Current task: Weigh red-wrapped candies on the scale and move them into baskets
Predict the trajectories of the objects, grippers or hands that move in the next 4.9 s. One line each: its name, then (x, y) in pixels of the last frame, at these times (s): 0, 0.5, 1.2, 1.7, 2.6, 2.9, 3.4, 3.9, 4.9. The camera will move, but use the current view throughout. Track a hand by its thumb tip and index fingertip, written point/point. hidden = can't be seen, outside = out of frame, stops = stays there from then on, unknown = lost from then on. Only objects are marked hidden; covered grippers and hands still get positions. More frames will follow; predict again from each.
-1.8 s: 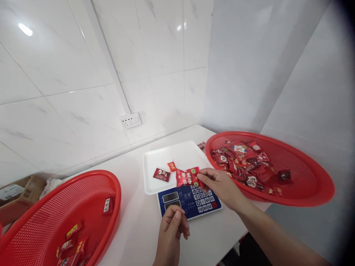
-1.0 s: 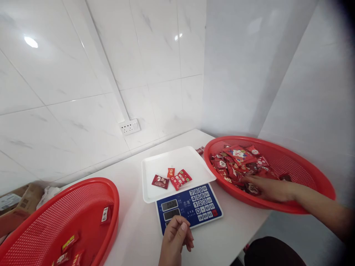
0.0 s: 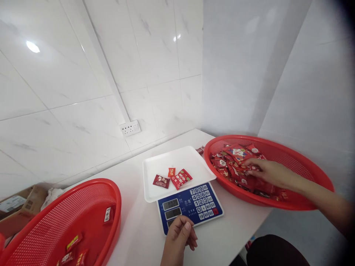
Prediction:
red polka-dot candy packet: hidden (210, 228) (204, 237) (203, 234) (202, 235) (200, 231) (200, 222) (199, 221) (200, 223)
dark red candy packet with white picture: hidden (214, 244) (225, 254) (226, 256) (225, 259) (228, 262) (229, 253) (228, 250) (226, 250)
left hand: (189, 219)/(192, 227) (199, 230)/(198, 217) (203, 236)/(197, 220) (200, 230)/(200, 242) (197, 226)/(199, 242) (194, 224)/(199, 238) (192, 222)/(194, 228) (191, 222)/(189, 230) (196, 227)/(190, 217)

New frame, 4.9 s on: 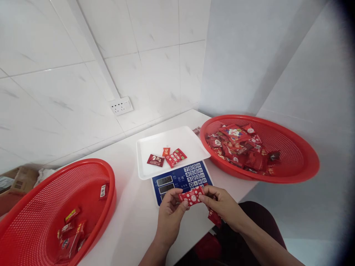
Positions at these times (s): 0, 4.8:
red polka-dot candy packet: (192, 197) (191, 124)
right hand: (197, 195)/(202, 201) (188, 112)/(188, 110)

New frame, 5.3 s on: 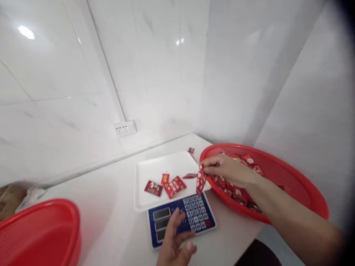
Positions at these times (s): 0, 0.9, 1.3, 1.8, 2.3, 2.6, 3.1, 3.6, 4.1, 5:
red polka-dot candy packet: (201, 180) (201, 243) (200, 240) (201, 242) (196, 254) (191, 263) (203, 254) (204, 249) (204, 248) outside
dark red candy packet with white picture: hidden (221, 248) (223, 245) (231, 241) (191, 182) (188, 172) stops
dark red candy with checkered ends: (190, 176) (189, 230) (185, 227) (186, 229) (180, 239) (175, 248) (187, 236) (186, 232) (189, 234) (197, 246)
right hand: (199, 170)/(201, 175) (204, 227)/(202, 231) (209, 213)/(203, 221) (217, 199)/(209, 207) (185, 160)/(184, 156) (190, 203)/(184, 199) (201, 241)/(203, 247) (203, 231)/(202, 240) (204, 235)/(196, 228) (198, 240)/(199, 245)

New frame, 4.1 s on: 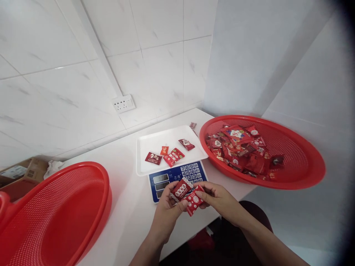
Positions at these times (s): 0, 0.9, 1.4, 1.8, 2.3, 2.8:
red polka-dot candy packet: (194, 200) (194, 212) (185, 199) (183, 201) (188, 204) (190, 200)
dark red candy with checkered ends: (181, 191) (187, 198) (187, 150) (172, 189) (170, 145) (170, 145)
left hand: (186, 198)/(180, 183) (194, 210)/(181, 181) (178, 199)/(179, 188) (178, 199)/(180, 187) (182, 202)/(178, 188) (182, 199)/(179, 188)
right hand: (195, 191)/(189, 187) (189, 195)/(190, 198) (190, 149)/(192, 153) (177, 186)/(181, 191) (182, 148)/(183, 140) (189, 205)/(191, 206)

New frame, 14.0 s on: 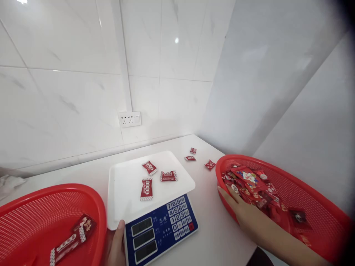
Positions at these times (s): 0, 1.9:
red plastic basket full of candies: (283, 211) (255, 184)
right hand: (245, 216)/(219, 190) (183, 150)/(188, 148)

